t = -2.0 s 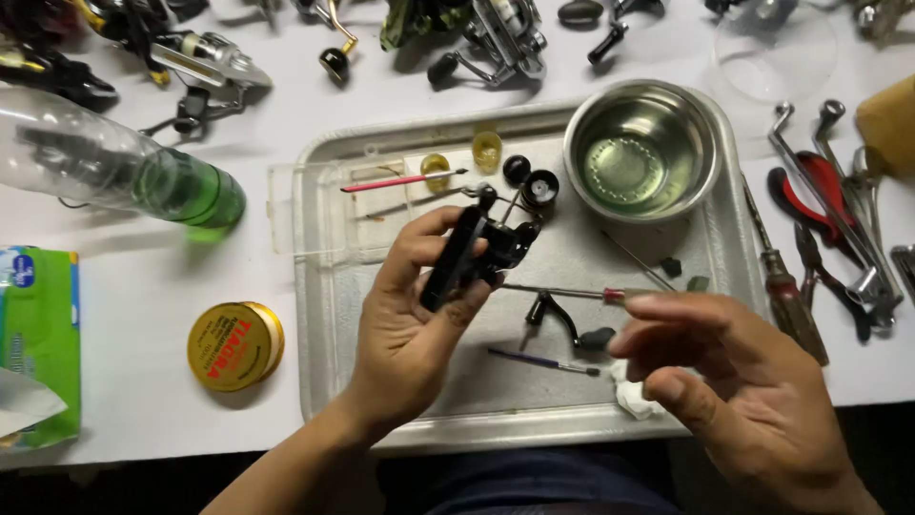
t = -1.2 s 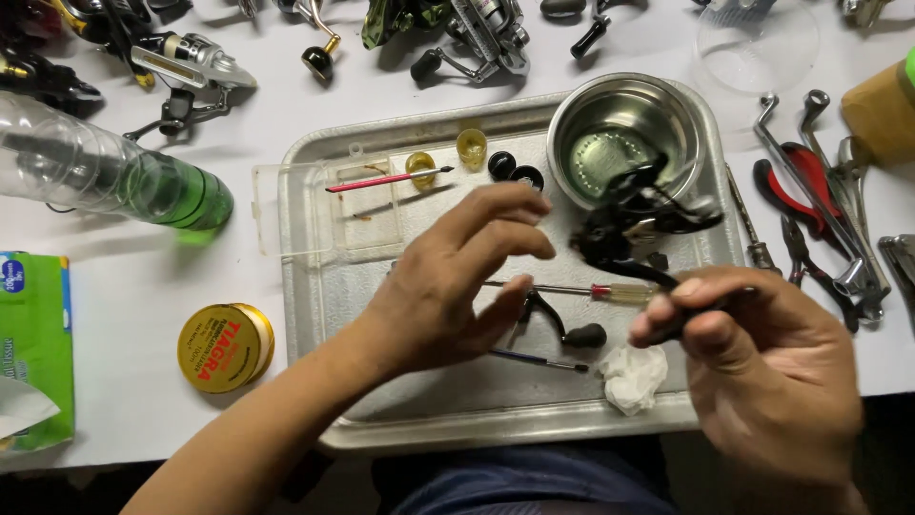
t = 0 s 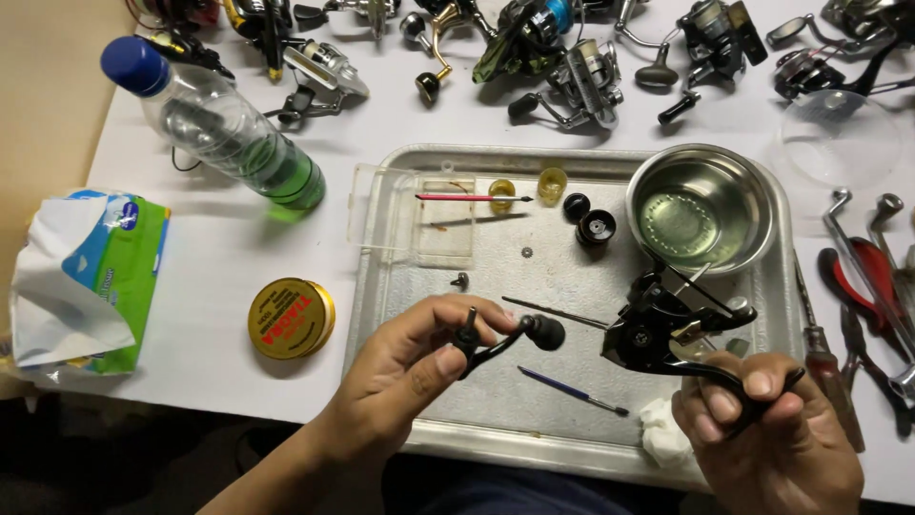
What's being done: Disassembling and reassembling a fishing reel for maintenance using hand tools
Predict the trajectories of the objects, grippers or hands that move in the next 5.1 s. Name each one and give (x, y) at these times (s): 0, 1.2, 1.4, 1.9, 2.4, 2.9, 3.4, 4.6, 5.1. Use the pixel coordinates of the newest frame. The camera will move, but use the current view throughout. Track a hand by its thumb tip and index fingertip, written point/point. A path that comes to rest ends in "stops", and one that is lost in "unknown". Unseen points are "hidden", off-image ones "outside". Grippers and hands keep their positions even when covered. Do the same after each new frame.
black spinning reel body: (661, 326) (638, 320) (618, 321) (590, 324) (587, 329) (586, 327) (577, 333) (372, 300) (435, 312)
black reel crank handle: (500, 340) (472, 323) (475, 341) (527, 353) (541, 356) hidden hidden hidden hidden
small handle screw cap: (460, 282) (460, 282) (460, 282) (460, 282) (460, 282) (460, 282) (460, 282) hidden (506, 302)
left hand: (455, 357)/(489, 340) (475, 338)/(483, 320) (487, 356)/(477, 327) (537, 365)/(530, 347) (542, 358)/(534, 353) (550, 359)/(549, 350) (570, 392)/(549, 353) (393, 337)/(366, 288) (461, 365)/(414, 309)
right hand: (782, 403)/(756, 397) (743, 399)/(716, 393) (725, 397)/(699, 390) (677, 419)/(652, 407) (669, 407)/(648, 400) (651, 414)/(628, 411) (634, 408)/(608, 410) (481, 287)/(469, 282) (511, 304)/(516, 299)

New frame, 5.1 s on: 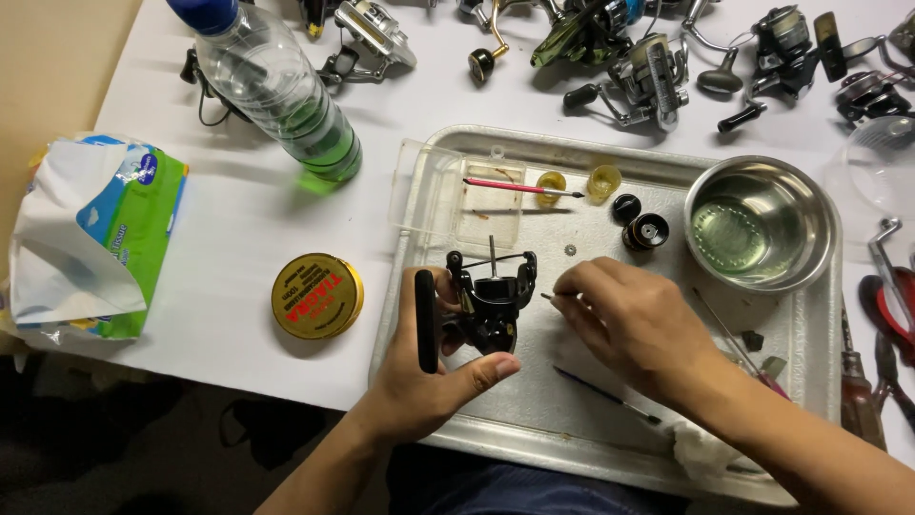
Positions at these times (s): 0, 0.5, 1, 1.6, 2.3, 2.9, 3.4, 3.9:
black spinning reel body: (486, 305) (547, 319) (570, 319) (608, 279) (607, 252) (605, 267) (610, 260) (592, 266)
black reel crank handle: hidden hidden (518, 334) (567, 294) (568, 274) (569, 287) (569, 279) (542, 277)
small handle screw cap: (552, 299) (599, 355) (613, 355) (633, 309) (628, 285) (630, 291) (629, 288) (618, 293)
left hand: (512, 362)/(462, 299) (565, 384)/(520, 310) (586, 391)/(533, 322) (605, 338)/(576, 274) (624, 315)/(575, 261) (603, 320)/(574, 266) (615, 327)/(574, 257) (600, 276)/(584, 216)
right hand: (559, 302)/(565, 297) (585, 372)/(606, 352) (596, 383)/(622, 361) (622, 325)/(645, 315) (629, 303)/(634, 279) (627, 301)/(622, 288) (626, 301)/(623, 289) (619, 308)/(623, 288)

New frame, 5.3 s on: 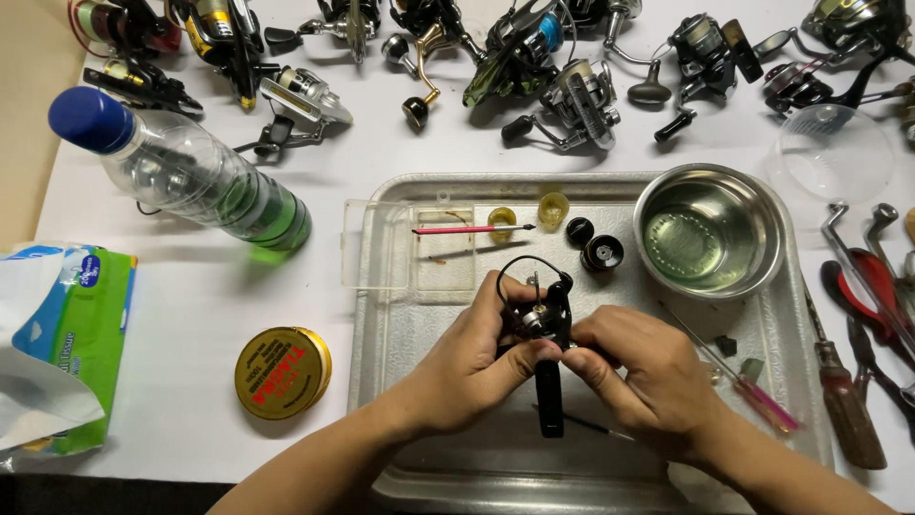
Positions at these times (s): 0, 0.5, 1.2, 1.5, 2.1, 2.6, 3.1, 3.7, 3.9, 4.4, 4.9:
black spinning reel body: (543, 323) (543, 323) (543, 320) (544, 321) (543, 323) (543, 323) (538, 326) (541, 312) (547, 305) (565, 310) (555, 328)
small handle screw cap: (569, 345) (572, 340) (573, 339) (575, 339) (576, 345) (573, 339) (572, 339) (573, 330) (578, 321) (593, 319) (583, 329)
left hand: (549, 348)/(538, 307) (557, 353)/(535, 300) (550, 339)/(539, 300) (556, 347)/(539, 300) (549, 347)/(537, 304) (555, 349)/(539, 298) (543, 336)/(535, 300) (525, 313)/(535, 292) (528, 315)/(537, 293) (549, 355)/(545, 295) (550, 360)/(541, 297)
right hand: (571, 357)/(572, 354) (573, 348)/(580, 338) (580, 354)/(610, 344) (576, 339)/(585, 331) (580, 357)/(569, 345) (573, 345)/(580, 351) (573, 355)/(576, 334) (580, 336)/(584, 325) (585, 331)/(588, 312) (602, 323)/(599, 309) (589, 333)/(581, 324)

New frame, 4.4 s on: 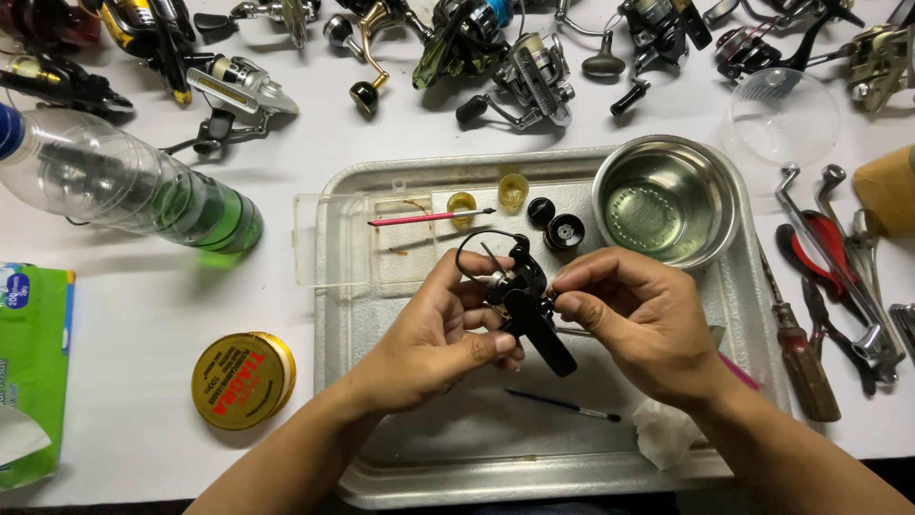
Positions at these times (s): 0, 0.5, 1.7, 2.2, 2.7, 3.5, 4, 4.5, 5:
black spinning reel body: (523, 293) (515, 313) (514, 313) (516, 308) (517, 313) (514, 313) (513, 316) (516, 321) (521, 319)
small handle screw cap: (553, 300) (545, 311) (544, 314) (547, 318) (549, 316) (549, 321) (545, 319) (548, 327) hidden
right hand: (562, 303)/(559, 289) (549, 315)/(543, 306) (547, 326)/(549, 312) (550, 326)/(550, 302) (550, 333)/(563, 309) (556, 336)/(567, 328) (549, 328)/(544, 315) (554, 329)/(565, 339) (549, 328)/(563, 341)

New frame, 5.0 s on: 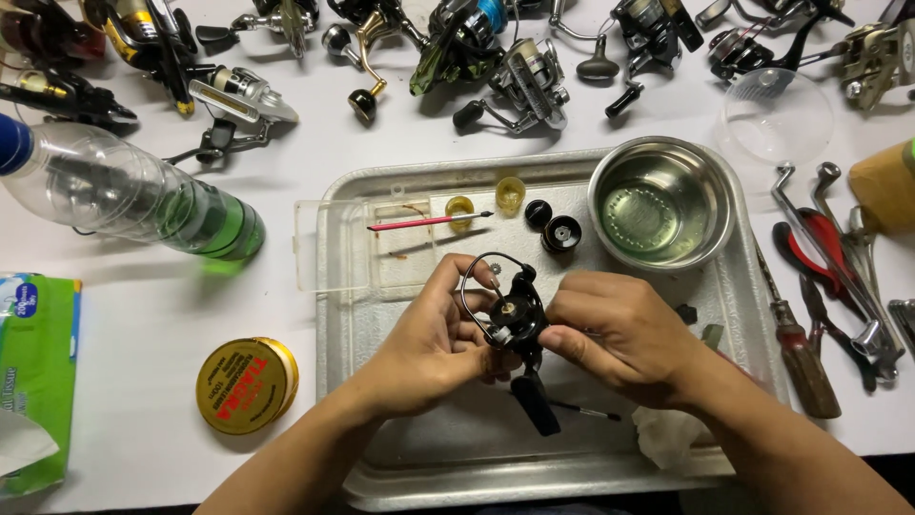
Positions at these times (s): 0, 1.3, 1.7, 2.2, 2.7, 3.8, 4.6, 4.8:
right hand: (544, 328)/(559, 341) (545, 331)/(540, 315) (541, 321)/(548, 332) (545, 335)/(543, 313) (544, 322)/(548, 328) (553, 296)/(545, 320) (559, 291)/(543, 312) (546, 327)/(544, 316)

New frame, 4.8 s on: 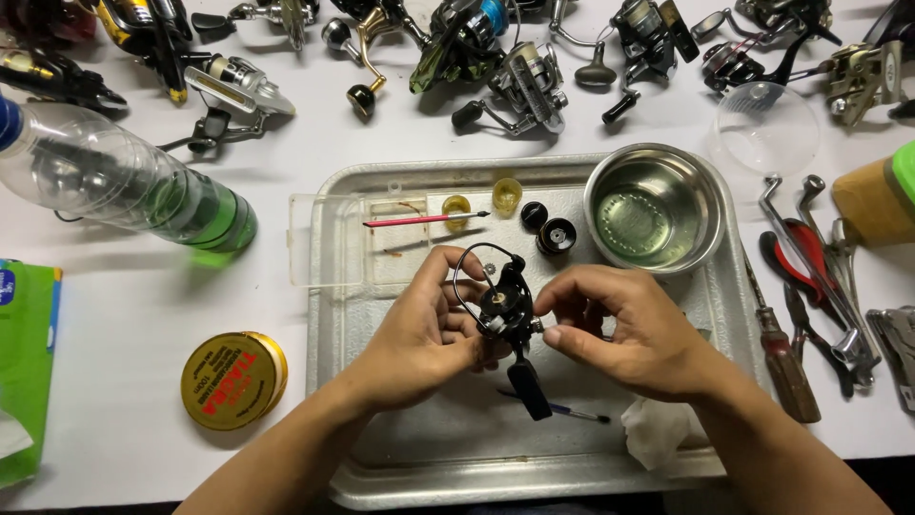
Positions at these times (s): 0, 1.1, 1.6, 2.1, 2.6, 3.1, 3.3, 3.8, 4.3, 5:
right hand: (542, 326)/(540, 316) (552, 292)/(546, 329) (545, 301)/(544, 340) (562, 284)/(549, 325) (538, 308)/(537, 326) (535, 334)/(537, 327) (537, 327)/(532, 307) (539, 325)/(532, 309) (535, 329)/(537, 324) (533, 324)/(538, 325)

